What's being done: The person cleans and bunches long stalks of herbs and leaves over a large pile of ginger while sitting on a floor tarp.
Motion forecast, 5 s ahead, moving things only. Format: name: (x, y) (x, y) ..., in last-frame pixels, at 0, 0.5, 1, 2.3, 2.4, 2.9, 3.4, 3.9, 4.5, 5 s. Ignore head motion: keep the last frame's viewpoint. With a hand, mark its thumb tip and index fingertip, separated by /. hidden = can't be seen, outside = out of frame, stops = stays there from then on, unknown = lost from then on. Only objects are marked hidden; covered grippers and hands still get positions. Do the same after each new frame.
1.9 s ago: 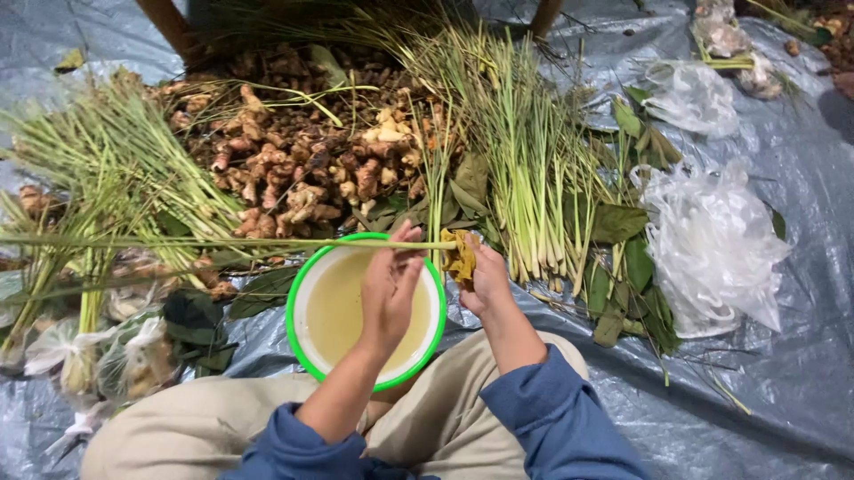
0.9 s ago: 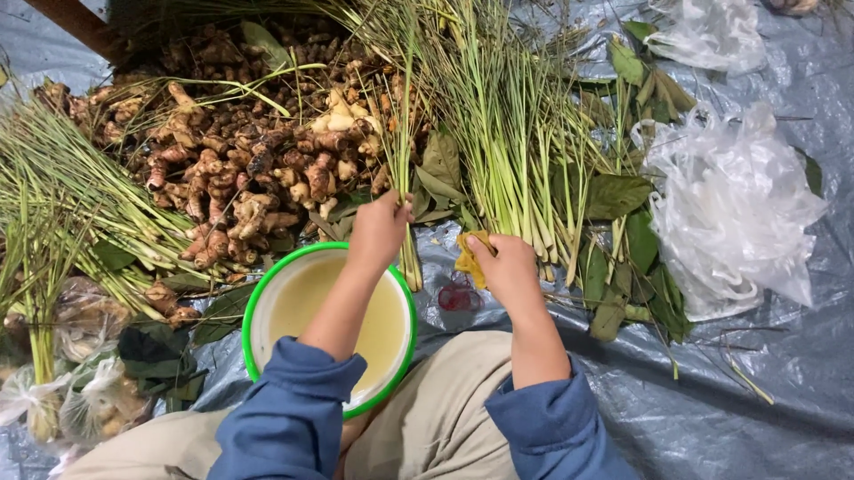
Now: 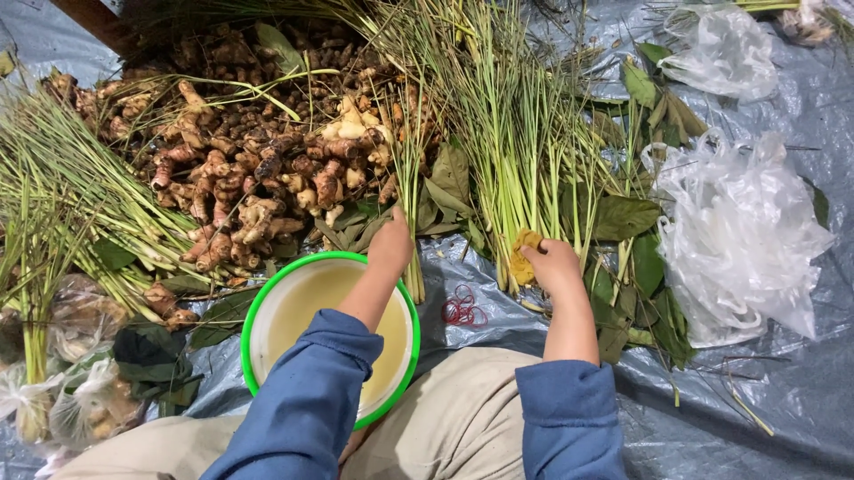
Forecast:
yellow cloth: (524, 257) (527, 250) (472, 276) stops
small bunch of lemongrass: (408, 184) (408, 185) (413, 187) (285, 314) (283, 332) (275, 318) (267, 309) (260, 274) (254, 282) (269, 293)
left hand: (410, 244)/(395, 216) (420, 249)/(425, 249) (425, 249)/(421, 251) (383, 309)/(383, 301) (376, 323)/(375, 320) (365, 312)/(355, 327) (362, 295)/(341, 328) (368, 304)/(337, 296) (370, 328)/(336, 306) (379, 325)/(352, 309)
right hand: (516, 250)/(530, 268) (521, 249)/(530, 254) (519, 240)/(533, 241) (529, 248)/(483, 225) (519, 266)/(468, 237) (491, 302)/(459, 245) (450, 305)/(438, 249) (459, 280)/(416, 266) (410, 299)/(395, 295) (460, 284)/(404, 270)

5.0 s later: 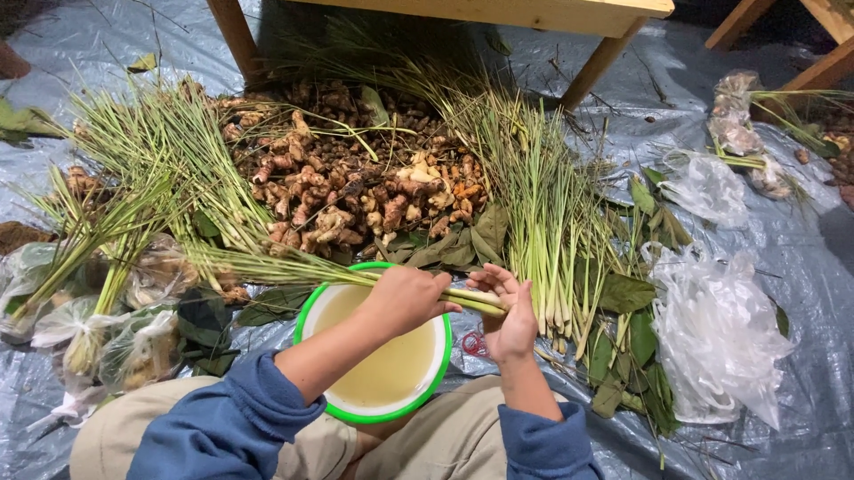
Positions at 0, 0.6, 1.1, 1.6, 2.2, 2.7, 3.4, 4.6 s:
small bunch of lemongrass: (347, 276) (348, 275) (342, 270) (335, 282) (345, 298) (337, 294) (334, 302) (326, 332)
left hand: (455, 308)/(434, 291) (459, 310)/(440, 291) (443, 321)/(436, 298) (435, 303)/(436, 309) (448, 316)/(449, 330) (449, 313)/(443, 326) (460, 328)/(449, 310) (440, 329)/(422, 331)
right hand: (532, 281)/(486, 266) (500, 282)/(484, 268) (457, 321)/(459, 307) (448, 326)/(451, 308) (538, 293)/(492, 253) (471, 307)/(470, 264) (459, 314)/(472, 307) (485, 340)/(486, 343)

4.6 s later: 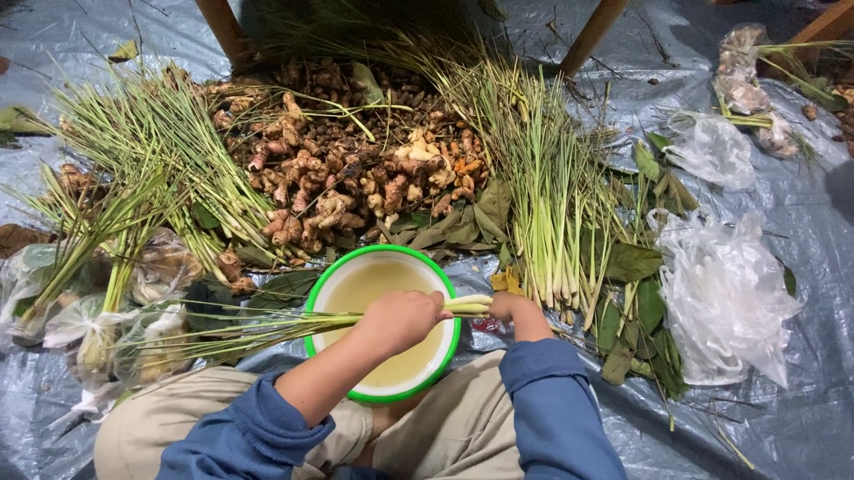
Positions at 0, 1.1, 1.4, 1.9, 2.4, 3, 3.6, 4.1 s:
small bunch of lemongrass: (334, 320) (322, 297) (320, 295) (321, 299) (312, 298) (311, 295) (311, 287) (319, 282)
red rubber band: hidden (470, 278) (455, 291) (446, 296) (462, 288) (448, 291) hidden hidden
left hand: (447, 311)/(429, 313) (435, 317)/(430, 269) (431, 317)/(434, 263) (433, 323)/(435, 294) (417, 314)/(419, 289) (417, 302)/(416, 278) (399, 262)/(405, 260) (418, 272)/(417, 281)
right hand: (492, 317)/(493, 320) (467, 286)/(467, 275) (454, 301)/(458, 295) (452, 300)/(454, 283) (495, 280)/(492, 279) (456, 332)/(465, 259) (485, 328)/(431, 354) (515, 253)/(475, 235)

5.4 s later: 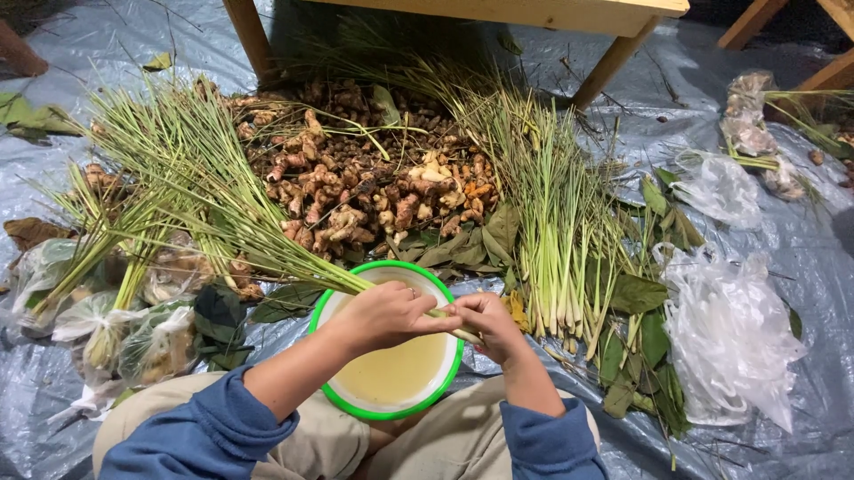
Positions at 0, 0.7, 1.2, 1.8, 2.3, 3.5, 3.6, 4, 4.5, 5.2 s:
yellow cloth: (515, 309) (515, 309) (515, 309) (515, 309) (515, 309) (515, 309) (515, 309) (515, 309) (509, 310) (612, 272)
small bunch of lemongrass: (334, 275) (338, 241) (462, 181) (490, 178) (473, 197) (452, 214) (451, 214) (450, 214) (459, 221) (459, 221)
left hand: (423, 308)/(444, 320) (436, 302)/(450, 282) (470, 265)/(451, 224) (498, 242)/(478, 225) (488, 260)/(470, 253) (462, 249)/(447, 257) (458, 247)/(442, 256) (457, 254)/(447, 250) (486, 299)/(484, 277) (537, 323)/(538, 324)
right hand: (448, 310)/(445, 315) (438, 325)/(443, 299) (474, 283)/(482, 268) (468, 286)/(479, 275) (504, 271)/(512, 273) (529, 261)/(531, 264) (536, 267)/(536, 269) (528, 281)/(522, 282) (498, 316)/(507, 315) (616, 264)/(619, 265)

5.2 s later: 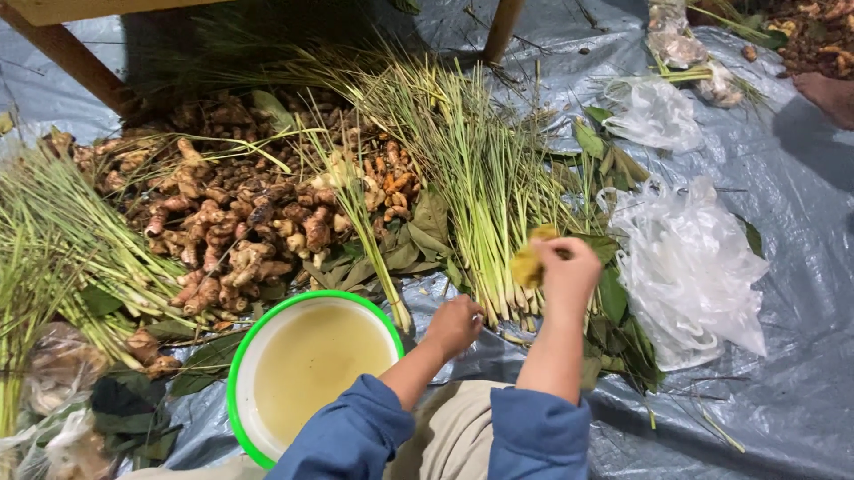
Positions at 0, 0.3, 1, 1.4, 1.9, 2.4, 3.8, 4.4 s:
yellow cloth: (531, 259) (606, 268) (588, 263) (560, 256) (471, 290) (365, 368) (320, 410) (319, 401)
single lemongrass stalk: hidden hidden (499, 223) (484, 230) (397, 281) (337, 312) (313, 326) (319, 318)
left hand: (480, 319)/(483, 319) (500, 303)/(516, 291) (506, 298)/(508, 284) (486, 316)/(485, 289) (406, 400)/(413, 358) (352, 448)/(363, 418) (305, 433)/(305, 468) (299, 427)/(309, 452)
right hand: (530, 251)/(534, 251) (615, 255)/(631, 273) (595, 248)/(612, 261) (579, 251)/(584, 245) (483, 286)/(483, 285) (376, 361)/(377, 355) (324, 394)/(317, 401) (328, 379)/(313, 391)

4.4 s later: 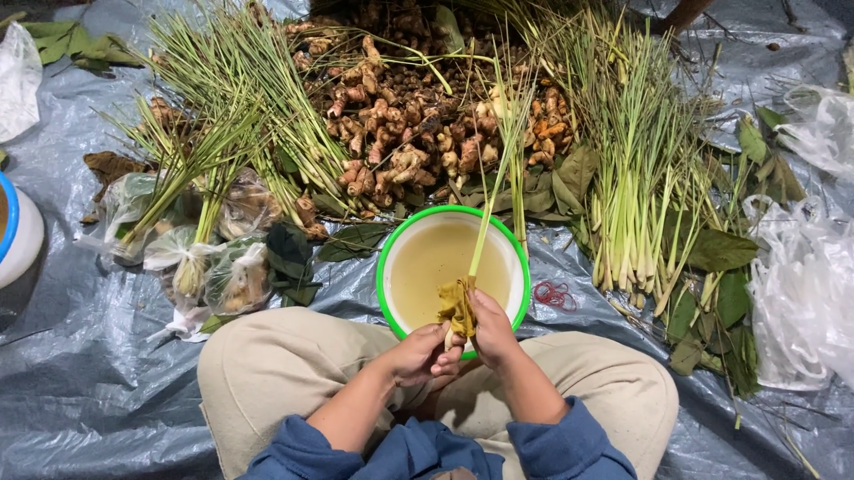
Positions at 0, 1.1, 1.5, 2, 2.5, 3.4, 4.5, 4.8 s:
yellow cloth: (458, 305) (485, 283) (465, 285) (453, 316) (441, 333) (469, 311) (490, 292) (498, 288)
single lemongrass stalk: (483, 233) (511, 246) (488, 243) (479, 243) (471, 251) (503, 243) (513, 255) (521, 255)
left hand: (449, 319)/(454, 342) (461, 336)/(466, 357) (451, 333)/(462, 349) (442, 325)/(453, 342) (438, 321)/(438, 347) (456, 329)/(462, 351) (463, 344)/(471, 368) (466, 350)/(475, 374)
right hand: (471, 289)/(455, 295) (500, 270)/(483, 268) (475, 283)/(464, 272) (464, 288)/(446, 290) (435, 314)/(433, 327) (478, 284)/(464, 296) (502, 266)/(487, 276) (514, 263)/(498, 264)

